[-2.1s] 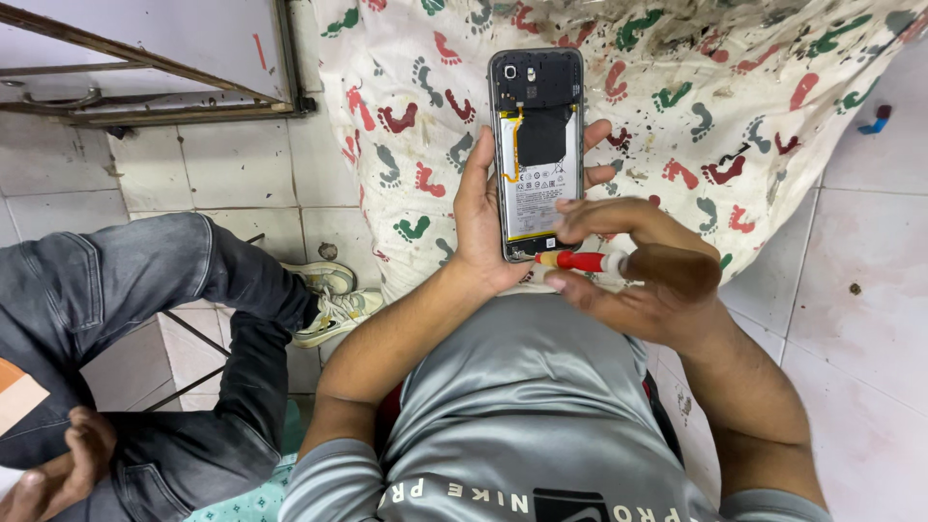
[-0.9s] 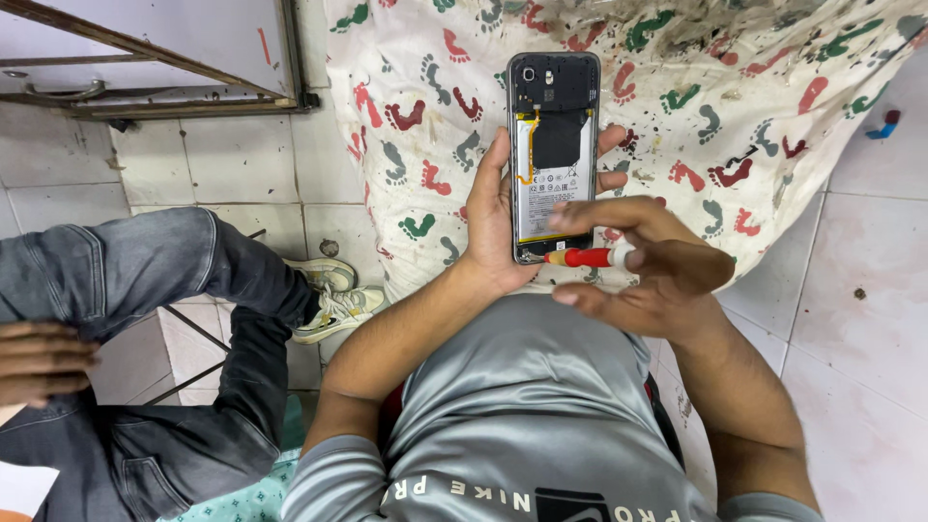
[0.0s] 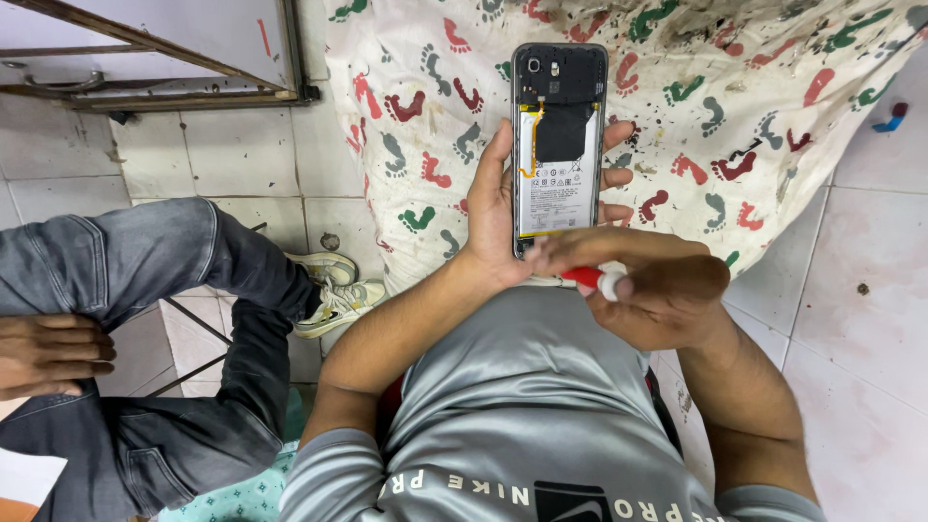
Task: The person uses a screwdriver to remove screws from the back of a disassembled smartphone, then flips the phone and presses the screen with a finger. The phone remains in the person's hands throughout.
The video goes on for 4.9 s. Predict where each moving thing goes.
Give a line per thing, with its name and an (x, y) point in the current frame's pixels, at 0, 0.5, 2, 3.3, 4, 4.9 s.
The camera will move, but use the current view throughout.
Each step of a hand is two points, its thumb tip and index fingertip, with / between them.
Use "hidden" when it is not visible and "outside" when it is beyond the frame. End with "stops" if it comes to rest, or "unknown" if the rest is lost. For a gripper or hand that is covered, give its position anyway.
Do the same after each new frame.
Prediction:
smartphone with back cover removed: (557, 151) (551, 145) (554, 148) (549, 146) (538, 143) (541, 146)
red and yellow screwdriver: (581, 276) (601, 216) (587, 212) (599, 213) (622, 259) (599, 263)
left hand: (498, 121)/(598, 113) (483, 123)/(594, 104) (486, 119)/(604, 108) (480, 117)/(595, 93) (473, 118)/(581, 101) (472, 123)/(577, 107)
right hand: (574, 287)/(604, 257) (607, 215)/(674, 169) (590, 219)/(652, 173) (599, 215)/(669, 183) (604, 266)/(717, 254) (576, 292)/(607, 270)

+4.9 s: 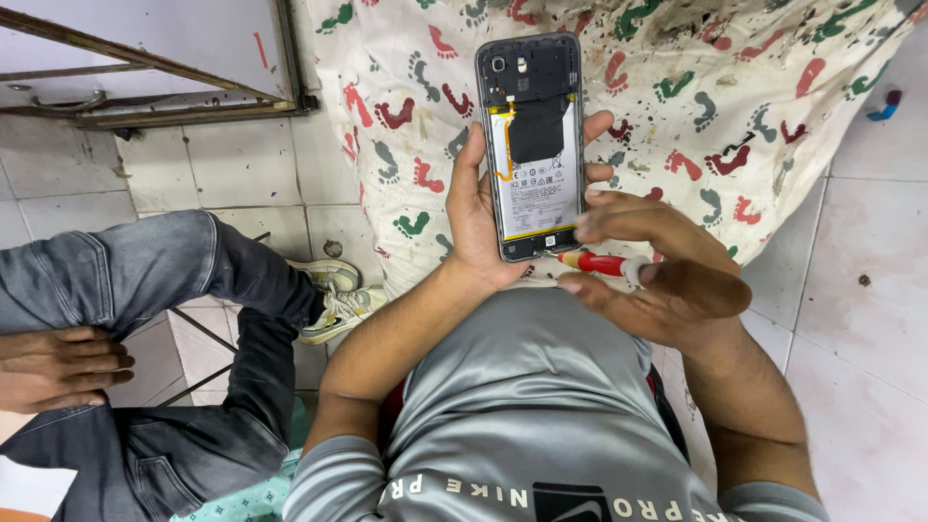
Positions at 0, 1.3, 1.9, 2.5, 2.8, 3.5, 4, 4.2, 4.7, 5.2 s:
red and yellow screwdriver: (593, 262) (583, 285) (576, 287) (636, 226) (608, 221) (607, 217) (614, 217) (600, 222) stops
right hand: (572, 291)/(602, 269) (561, 278)/(607, 287) (560, 308)/(625, 296) (639, 233)/(722, 210) (608, 224)/(672, 200) (602, 219)/(672, 198) (606, 215)/(675, 193) stops

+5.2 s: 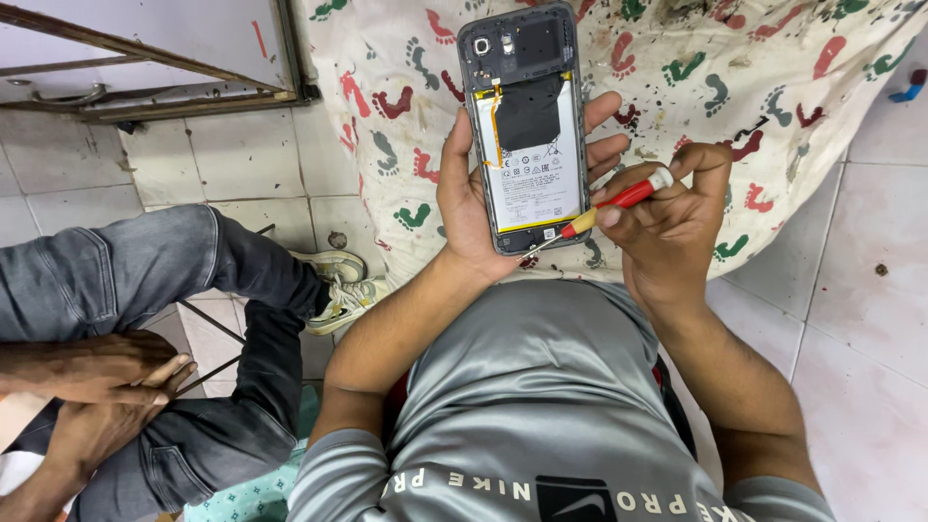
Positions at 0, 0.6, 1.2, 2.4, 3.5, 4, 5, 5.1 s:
red and yellow screwdriver: (605, 210) (621, 204) (599, 289) (596, 255) (595, 244) (636, 223) (668, 225) (664, 231)
right hand: (610, 203)/(681, 177) (622, 200)/(691, 177) (581, 280)/(650, 287) (584, 250)/(625, 250) (581, 260)/(591, 238) (641, 231)/(722, 210) (659, 218)/(760, 228) (649, 232)/(757, 240)

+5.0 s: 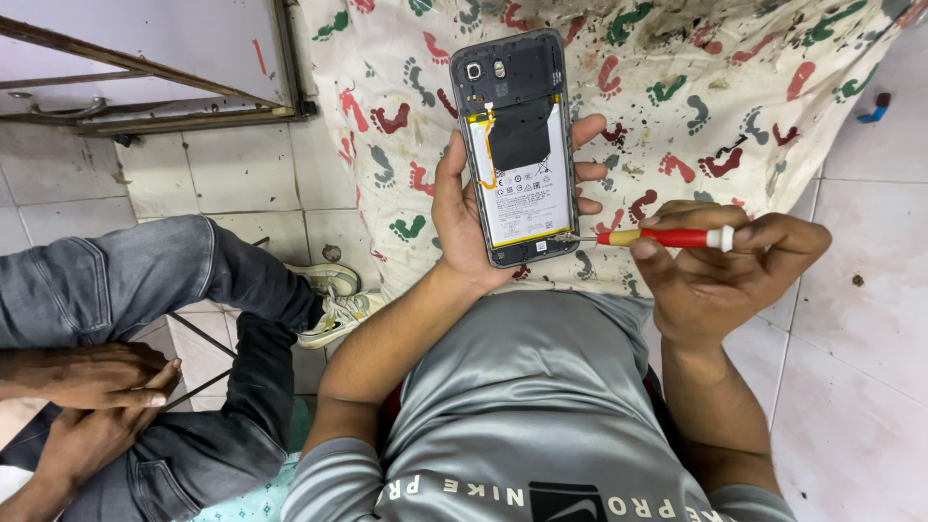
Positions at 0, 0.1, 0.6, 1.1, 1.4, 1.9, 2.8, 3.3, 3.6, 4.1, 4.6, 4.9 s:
red and yellow screwdriver: (655, 238) (652, 243) (594, 307) (607, 301) (609, 283) (611, 266) (608, 252) (614, 256) (610, 267) (678, 208) (640, 200) (645, 198)
right hand: (646, 231)/(743, 240) (637, 244)/(739, 252) (570, 300)/(611, 301) (593, 297)/(655, 303) (590, 290)/(668, 285) (603, 273)/(663, 259) (597, 263)/(647, 240) (594, 264)/(663, 250) (585, 263)/(632, 242) (683, 214)/(761, 180) (642, 208)/(696, 173) (646, 206)/(702, 172)

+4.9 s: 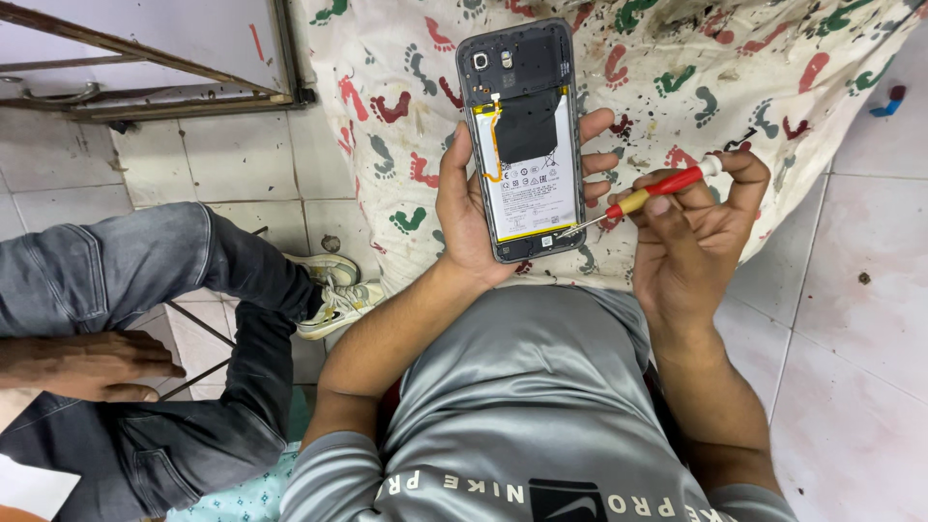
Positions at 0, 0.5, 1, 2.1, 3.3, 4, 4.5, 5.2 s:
red and yellow screwdriver: (650, 191) (646, 191) (688, 213) (624, 260) (633, 274) (646, 257) (719, 219) (653, 199)
right hand: (650, 200)/(709, 166) (653, 202)/(710, 167) (695, 220)/(768, 192) (605, 284)/(666, 269) (613, 272)/(686, 274) (609, 289)/(712, 286) (718, 219)/(822, 204) (661, 207)/(720, 168)

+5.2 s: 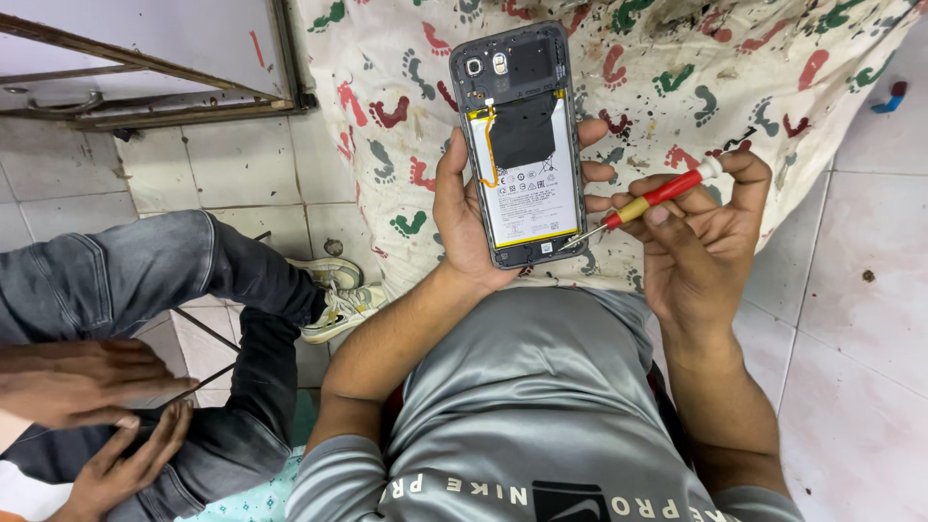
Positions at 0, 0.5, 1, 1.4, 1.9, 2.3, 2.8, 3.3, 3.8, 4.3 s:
red and yellow screwdriver: (654, 199) (684, 232) (659, 197) (678, 184) (679, 249) (655, 281) (611, 320) (632, 303) (644, 272) (646, 269)
right hand: (662, 206)/(720, 167) (683, 233)/(775, 220) (679, 199)/(742, 164) (681, 196)/(739, 155) (674, 243)/(777, 245) (636, 276)/(731, 296) (618, 347)/(607, 289) (613, 309)/(658, 284) (629, 278)/(704, 278) (618, 273)/(705, 263)

